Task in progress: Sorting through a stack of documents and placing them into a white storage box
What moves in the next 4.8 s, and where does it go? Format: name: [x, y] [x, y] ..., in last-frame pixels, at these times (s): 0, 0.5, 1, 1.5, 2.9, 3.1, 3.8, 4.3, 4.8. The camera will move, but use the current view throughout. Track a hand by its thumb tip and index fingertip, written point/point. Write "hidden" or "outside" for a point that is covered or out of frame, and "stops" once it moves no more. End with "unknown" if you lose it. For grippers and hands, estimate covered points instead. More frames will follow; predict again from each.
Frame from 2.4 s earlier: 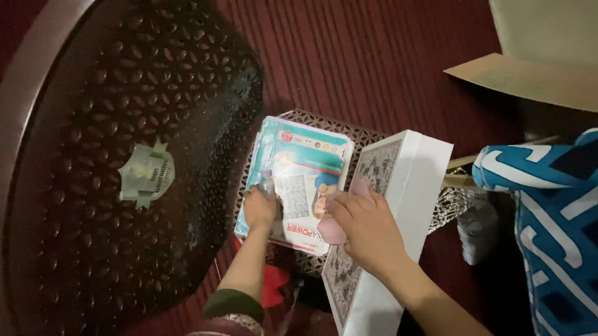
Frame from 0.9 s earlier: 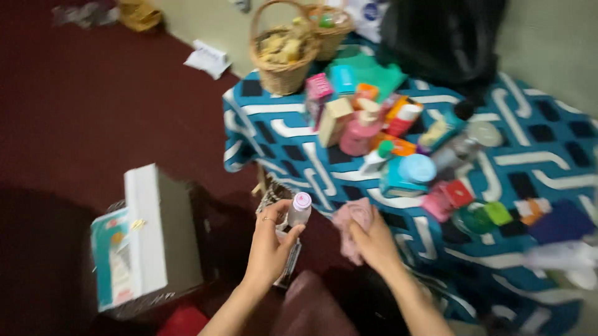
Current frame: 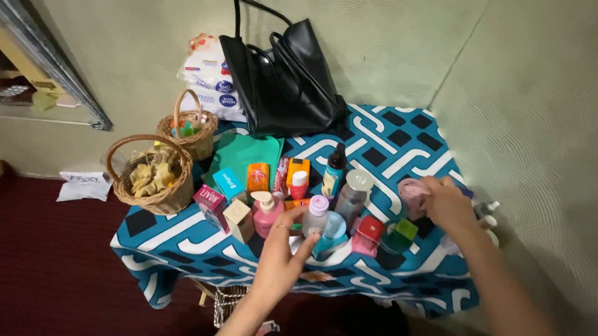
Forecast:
small clear bottle with lilac cap: [316, 217] [365, 172] [373, 205] [393, 207] stops
pink cloth: [413, 197] [415, 216] stops
left hand: [318, 235]/[309, 209] [367, 179]/[362, 152] [309, 182]/[305, 168] [263, 211]/[262, 199] outside outside outside outside outside
right hand: [427, 196]/[422, 184] [380, 168]/[370, 150] [381, 211]/[376, 197] [377, 176]/[371, 154] outside outside outside stops

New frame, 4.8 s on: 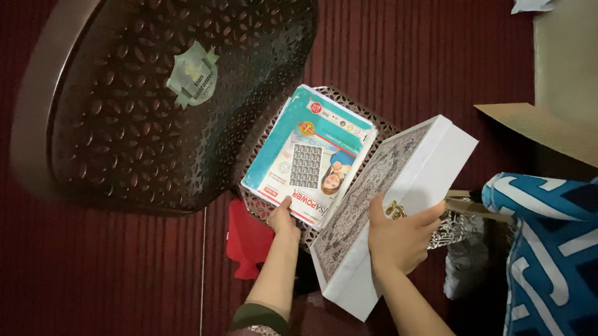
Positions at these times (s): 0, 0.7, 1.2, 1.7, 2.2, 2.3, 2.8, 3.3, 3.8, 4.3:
white storage box with patterned lid: [392, 215] [394, 219] [476, 260] outside outside outside outside outside outside hidden
stack of white documents: [311, 158] [306, 151] [397, 158] outside outside outside outside outside hidden outside
teal photo paper cover: [309, 156] [305, 150] [496, 199] outside outside outside outside hidden hidden hidden
left hand: [291, 197]/[288, 199] [286, 179]/[278, 171] [363, 215]/[334, 171] unknown
right hand: [380, 194]/[445, 205] [379, 197]/[448, 206] [467, 229]/[521, 245] outside outside outside outside outside outside unknown

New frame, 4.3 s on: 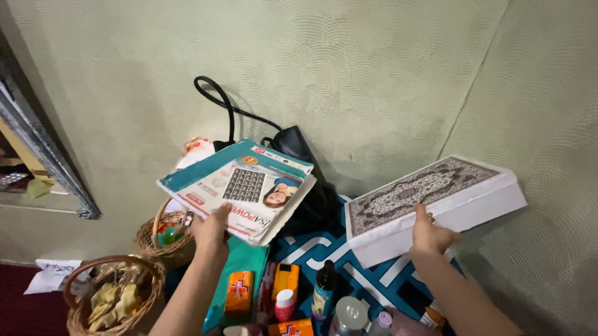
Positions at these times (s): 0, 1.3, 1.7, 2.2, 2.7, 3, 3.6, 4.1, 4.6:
white storage box with patterned lid: [432, 205] [387, 216] [397, 216] stops
stack of white documents: [240, 192] [228, 204] [239, 205] [284, 202] [269, 208] [268, 222] [270, 229] [270, 224] [271, 223]
teal photo paper cover: [238, 188] [224, 200] [237, 200] [276, 185] [269, 206] [269, 221] [272, 229] [274, 224] [276, 224]
left hand: [236, 203]/[221, 201] [212, 218]/[201, 216] [220, 220]/[210, 216] [234, 209]/[236, 209] [234, 223]/[222, 219] [231, 236]/[217, 225] [231, 210]/[210, 200] [290, 204]/[274, 188] [286, 203]/[274, 189]
right hand: [417, 212]/[452, 233] [399, 240]/[401, 245] [429, 245]/[431, 243] [391, 207]/[364, 222] [319, 218]/[322, 203] [309, 238]/[318, 226] [352, 261]/[352, 257] [404, 249]/[409, 255] [413, 237]/[419, 244]

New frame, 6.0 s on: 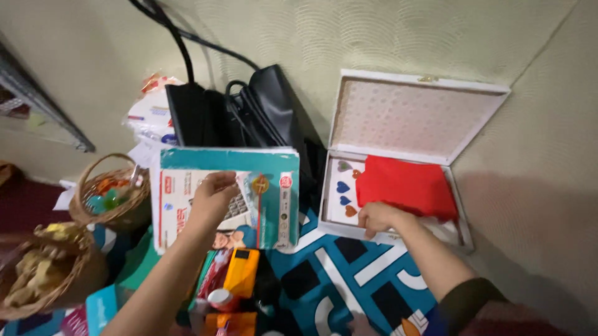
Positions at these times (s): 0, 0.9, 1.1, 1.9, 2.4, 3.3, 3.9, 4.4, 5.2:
teal photo paper cover: [229, 199] [224, 209] [219, 212] [186, 217] [202, 207] [0, 229] [264, 188] [398, 204] [382, 203]
folded red fabric bag: [407, 188] [406, 186] [406, 185] [396, 268] [351, 279] [380, 286] stops
left hand: [238, 191]/[235, 174] [206, 215]/[203, 194] [196, 226]/[193, 204] [176, 189]/[179, 172] [207, 165]/[215, 144] [166, 171]/[180, 166] [256, 253]/[264, 248] [257, 195]/[281, 184] [167, 181]/[168, 164]
right hand: [366, 241]/[359, 228] [388, 211]/[381, 179] [387, 208]/[384, 174] [368, 268]/[373, 272] [347, 286]/[354, 284] [310, 164]/[324, 178] [411, 195]/[419, 183] [453, 220]/[454, 216] [369, 196]/[368, 181]

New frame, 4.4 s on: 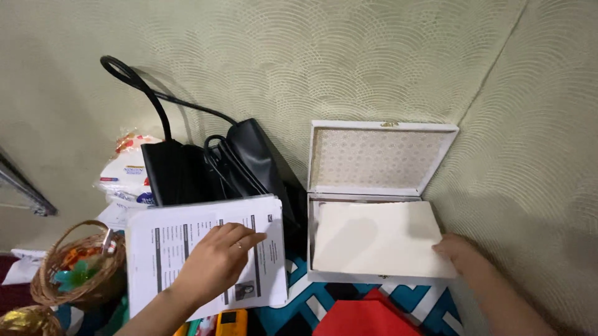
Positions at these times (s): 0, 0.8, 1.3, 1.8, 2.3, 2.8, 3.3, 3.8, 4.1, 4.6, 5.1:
teal photo paper cover: [378, 239] [363, 242] [363, 242] [363, 242] [363, 242] [363, 242] hidden hidden hidden hidden hidden
printed form with portrait photo: [209, 259] [209, 259] [209, 259] [212, 262] [223, 269] [375, 205] [377, 234] [369, 232] [370, 233] [372, 230] [362, 238]
left hand: [240, 249]/[264, 235] [142, 244]/[144, 225] [151, 238]/[160, 229] [154, 245]/[162, 220] [147, 239]/[155, 239] [210, 210]/[209, 190] [240, 223]/[239, 205] [240, 234]/[238, 216] [235, 237]/[234, 221] [204, 227]/[204, 213] [176, 246]/[174, 216]
right hand: [431, 247]/[430, 243] [349, 233]/[347, 218] [273, 225]/[273, 204] [275, 233]/[274, 229] [288, 260]/[288, 258] [420, 213]/[421, 213] [416, 229]/[420, 227] [411, 232]/[423, 221] [373, 270]/[360, 245] [363, 260]/[356, 236] [277, 224]/[276, 207]

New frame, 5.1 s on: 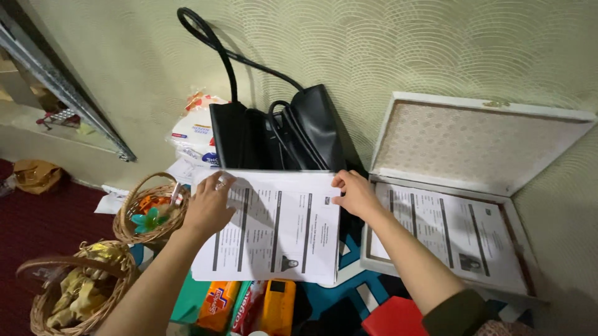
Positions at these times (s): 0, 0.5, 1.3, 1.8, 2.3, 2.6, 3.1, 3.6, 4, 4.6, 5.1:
printed form with portrait photo: [269, 227] [266, 229] [270, 239] [335, 195] [458, 225] [447, 231] [441, 232] [446, 246] stops
pale green card: hidden hidden hidden [274, 243] [274, 243] [274, 243] [274, 243] [274, 243] [277, 242] [292, 204] [458, 218]
left hand: [234, 210]/[233, 180] [232, 213]/[230, 181] [248, 200]/[251, 193] [246, 162]/[248, 150] [261, 179]/[266, 169] [267, 185]/[271, 176] [262, 193]/[265, 181] [241, 234]/[237, 203] [246, 247]/[240, 202] [244, 204]/[242, 194] [253, 211]/[255, 201]
right hand: [332, 203]/[334, 185] [334, 202]/[338, 189] [340, 202]/[340, 191] [409, 190]/[413, 195] [523, 232]/[522, 229] [501, 237]/[500, 234] [465, 237]/[467, 226] [325, 234]/[324, 209] [313, 236]/[313, 204] [334, 220]/[336, 206] [492, 238]/[494, 228]

